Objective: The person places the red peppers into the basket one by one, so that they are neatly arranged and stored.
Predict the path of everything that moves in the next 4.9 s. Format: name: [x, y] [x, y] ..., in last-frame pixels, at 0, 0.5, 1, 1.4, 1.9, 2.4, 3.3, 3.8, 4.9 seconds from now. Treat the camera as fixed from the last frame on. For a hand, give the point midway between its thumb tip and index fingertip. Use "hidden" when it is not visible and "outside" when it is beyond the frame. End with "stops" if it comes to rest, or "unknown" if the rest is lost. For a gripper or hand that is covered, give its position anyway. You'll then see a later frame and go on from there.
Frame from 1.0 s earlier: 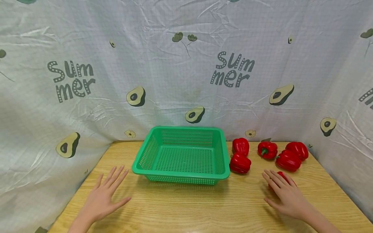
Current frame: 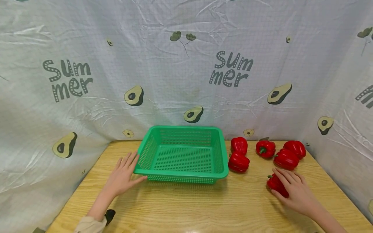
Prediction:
red bell pepper: [280, 184] [281, 184] [281, 183] [280, 183] [279, 183] [274, 181] [257, 166] [245, 159] [224, 137]
right hand: [269, 181] [271, 180] [268, 178] [265, 178] [266, 179] [264, 179] [249, 166] [239, 155] [216, 134]

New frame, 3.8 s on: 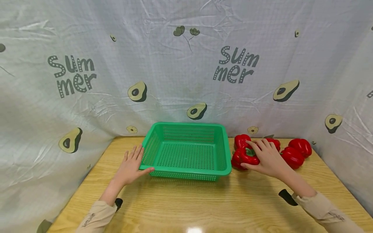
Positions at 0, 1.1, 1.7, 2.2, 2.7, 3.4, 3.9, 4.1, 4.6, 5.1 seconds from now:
red bell pepper: [249, 158] [227, 135] [216, 133] [212, 138] [211, 140] stops
right hand: [242, 154] [220, 132] [208, 131] [201, 138] [201, 141] [202, 142] [205, 140] [207, 140] [214, 146] [227, 153]

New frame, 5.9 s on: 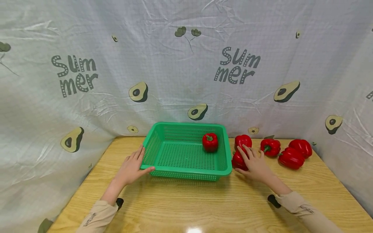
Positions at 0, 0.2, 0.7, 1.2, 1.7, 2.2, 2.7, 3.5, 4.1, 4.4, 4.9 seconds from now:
red bell pepper: [241, 161] [241, 161] [241, 161] [241, 161] [242, 162] [243, 161] [241, 157] [237, 148] [221, 147] [216, 147] [214, 147]
right hand: [234, 158] [233, 159] [232, 160] [232, 160] [234, 160] [234, 161] [234, 157] [229, 149] [213, 146] [208, 146] [207, 147]

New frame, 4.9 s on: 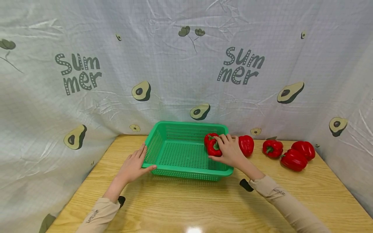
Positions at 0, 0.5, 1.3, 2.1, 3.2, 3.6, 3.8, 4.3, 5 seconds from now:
right hand: [209, 147] [207, 149] [207, 152] [210, 150] [243, 140] [247, 138] [245, 137] [242, 137] [241, 138]

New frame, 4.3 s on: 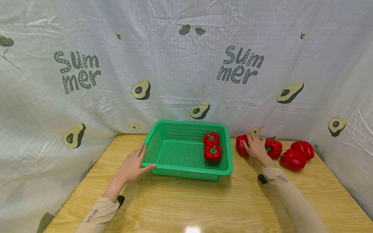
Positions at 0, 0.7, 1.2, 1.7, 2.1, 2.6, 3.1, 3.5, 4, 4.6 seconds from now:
red bell pepper: [244, 146] [244, 146] [245, 148] [245, 150] [245, 151] [245, 151] [243, 149] [241, 142] [229, 135] [208, 128]
right hand: [241, 137] [240, 137] [240, 142] [240, 148] [241, 149] [240, 148] [237, 145] [233, 139] [221, 132] [202, 124]

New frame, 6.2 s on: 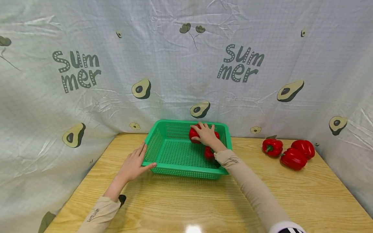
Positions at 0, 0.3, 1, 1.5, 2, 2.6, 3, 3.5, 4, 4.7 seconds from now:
right hand: [188, 132] [189, 135] [190, 136] [189, 136] [189, 135] [196, 133] [212, 140] [247, 150] [272, 152] [282, 156]

